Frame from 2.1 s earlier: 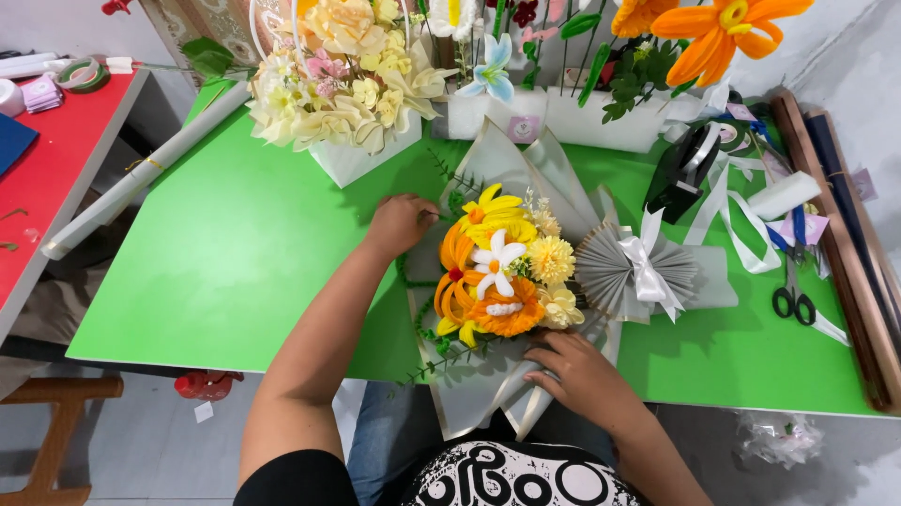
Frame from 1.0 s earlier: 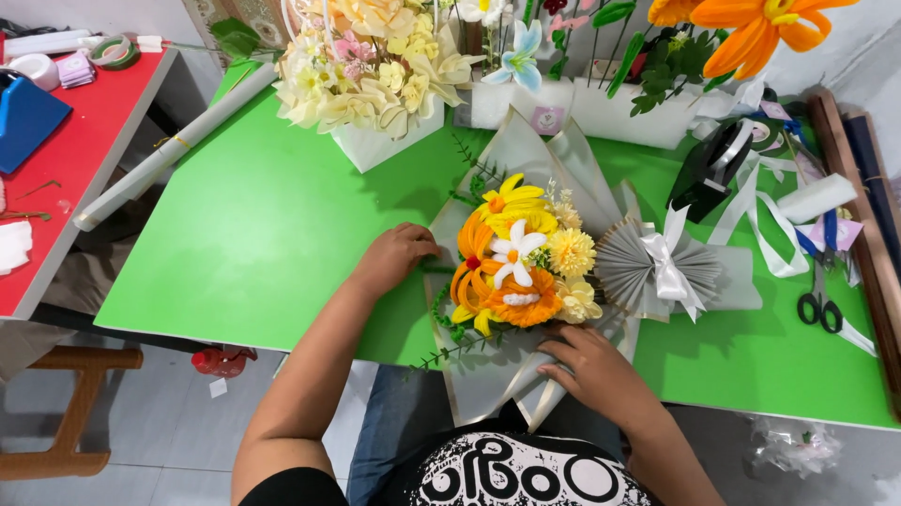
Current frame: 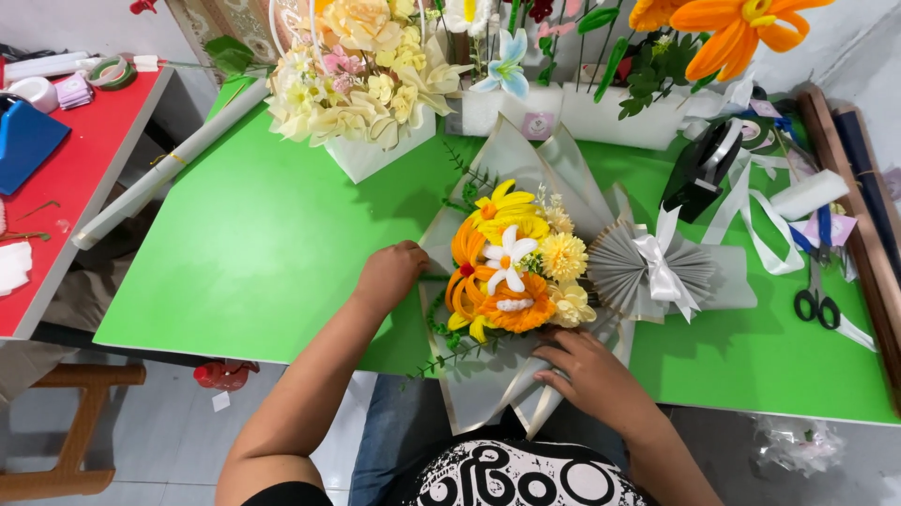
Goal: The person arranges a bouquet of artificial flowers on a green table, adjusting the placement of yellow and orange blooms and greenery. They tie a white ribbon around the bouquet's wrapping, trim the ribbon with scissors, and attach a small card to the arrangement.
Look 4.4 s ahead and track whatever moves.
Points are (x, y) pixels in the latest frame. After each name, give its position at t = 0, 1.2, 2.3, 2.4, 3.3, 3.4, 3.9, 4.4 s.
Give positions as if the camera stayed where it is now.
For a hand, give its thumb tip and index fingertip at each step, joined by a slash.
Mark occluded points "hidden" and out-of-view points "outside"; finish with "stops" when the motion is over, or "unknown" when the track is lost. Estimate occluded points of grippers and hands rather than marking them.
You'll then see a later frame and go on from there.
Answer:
left hand: (418, 265)/(419, 271) (425, 275)/(438, 272) (437, 271)/(443, 262) (431, 267)/(441, 260) (420, 281)/(413, 262) (424, 305)/(416, 292) (442, 342)/(443, 335) (429, 322)/(427, 310)
right hand: (536, 376)/(532, 352) (540, 376)/(536, 354) (703, 317)/(700, 315) (709, 318)/(704, 316) stops

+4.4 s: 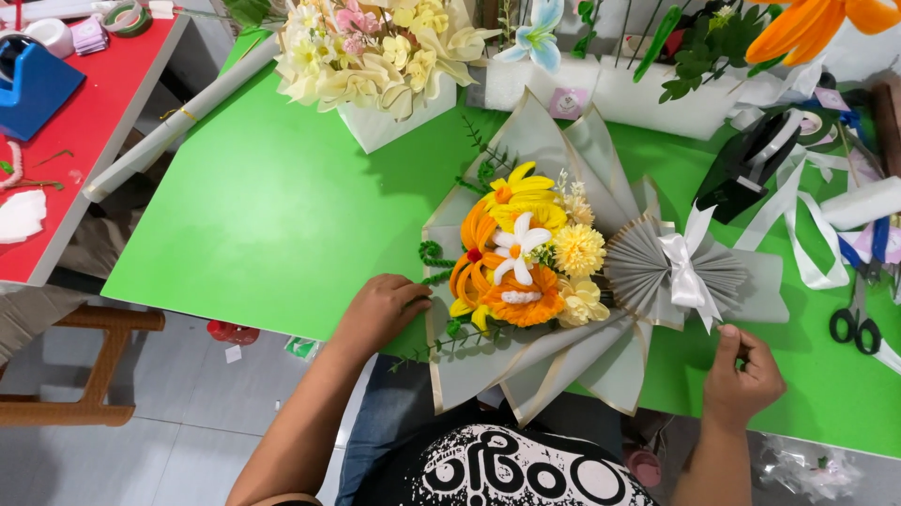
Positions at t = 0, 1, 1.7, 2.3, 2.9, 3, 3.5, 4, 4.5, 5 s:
left hand: (429, 305)/(428, 292) (429, 273)/(437, 267) (421, 288)/(441, 284) (414, 287)/(431, 287) (416, 269)/(426, 278) (413, 268)/(431, 274) (433, 281)/(423, 271) (441, 310)/(440, 289) (454, 318)/(445, 306) (436, 304)/(439, 295)
right hand: (732, 328)/(728, 329) (731, 328)/(730, 329) (730, 328)/(727, 328) (728, 327)/(725, 327) (727, 327)/(725, 327) (726, 326)/(725, 328) (727, 325)/(722, 327) (729, 325)/(727, 327) (740, 327)/(735, 332) (516, 309)/(513, 301)

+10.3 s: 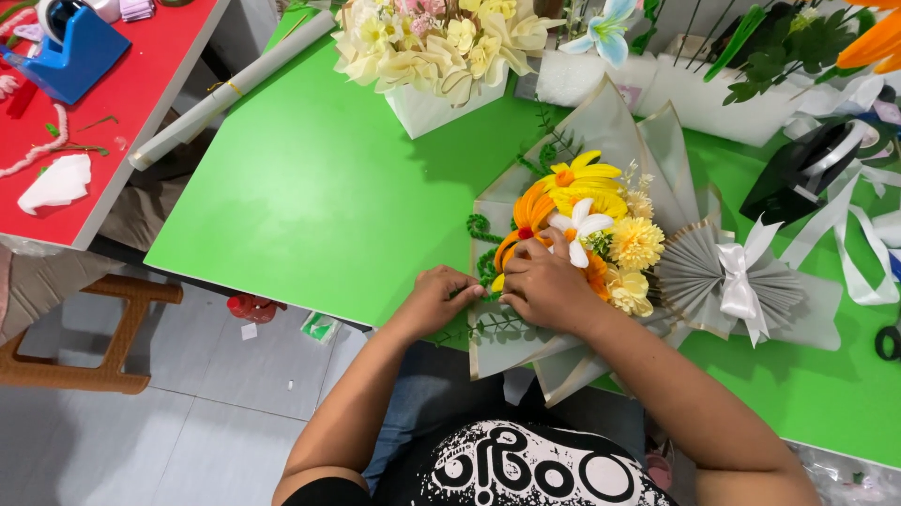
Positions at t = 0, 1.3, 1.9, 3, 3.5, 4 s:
left hand: (484, 290)/(484, 293) (474, 298)/(481, 283) (470, 291)/(479, 260) (514, 159)/(515, 151) (496, 173)/(514, 155) (510, 178)/(511, 170)
right hand: (499, 297)/(513, 293) (663, 289)/(670, 279) (732, 289)/(737, 281) (805, 303)/(801, 308) stops

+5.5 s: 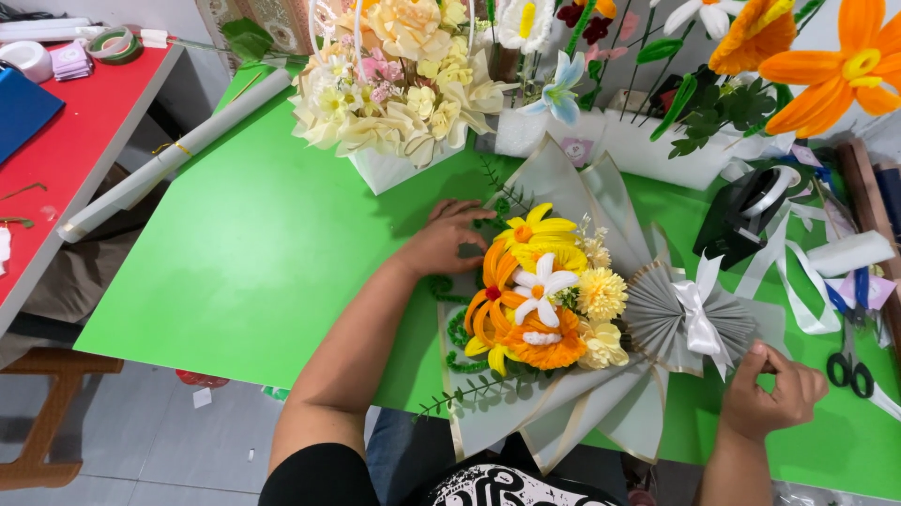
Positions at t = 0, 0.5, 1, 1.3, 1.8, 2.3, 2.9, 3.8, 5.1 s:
yellow and orange bouquet in grey wrapping: (588, 305) (588, 305) (589, 292) (589, 295) (582, 291) (581, 289) (582, 290) (585, 290) (570, 286)
left hand: (482, 262)/(487, 256) (494, 273)/(488, 265) (517, 278)/(524, 270) (522, 287)/(513, 284) (509, 276)/(515, 271) (514, 275)/(529, 264) (515, 284)/(521, 262) (524, 277)/(526, 279) (502, 265)/(506, 254)
right hand: (763, 344)/(762, 350) (762, 343)/(761, 348) (759, 342)/(761, 346) (759, 342)/(761, 347) (760, 343)/(763, 348) (762, 343)/(763, 349) (763, 344)/(764, 349) (767, 344)/(768, 349) (838, 297)/(844, 290)

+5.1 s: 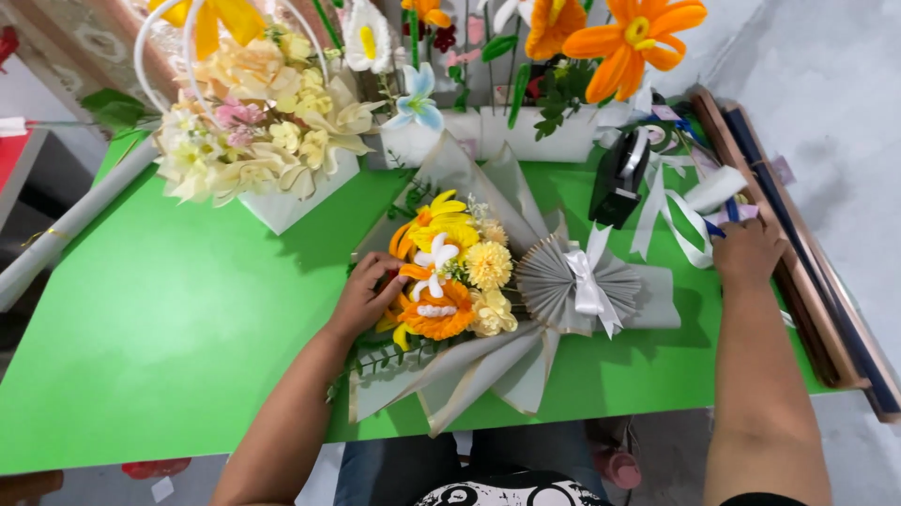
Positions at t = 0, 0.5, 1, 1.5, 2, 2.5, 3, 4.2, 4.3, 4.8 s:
blue-handled pliers: (726, 222) (800, 241) (724, 225) (596, 239) (427, 203) (384, 251) (386, 168) (380, 221) (376, 179) (678, 263)
loose white ribbon strip: (667, 214) (685, 224) (622, 212) stops
right hand: (719, 233)/(723, 226) (814, 242)/(801, 235) (726, 242)/(728, 229) (623, 242)/(613, 217) (433, 236)/(411, 209) (405, 275)/(373, 269) (397, 207)/(371, 199) (395, 248)/(382, 245) (390, 219)/(369, 213) (661, 289)/(664, 279)

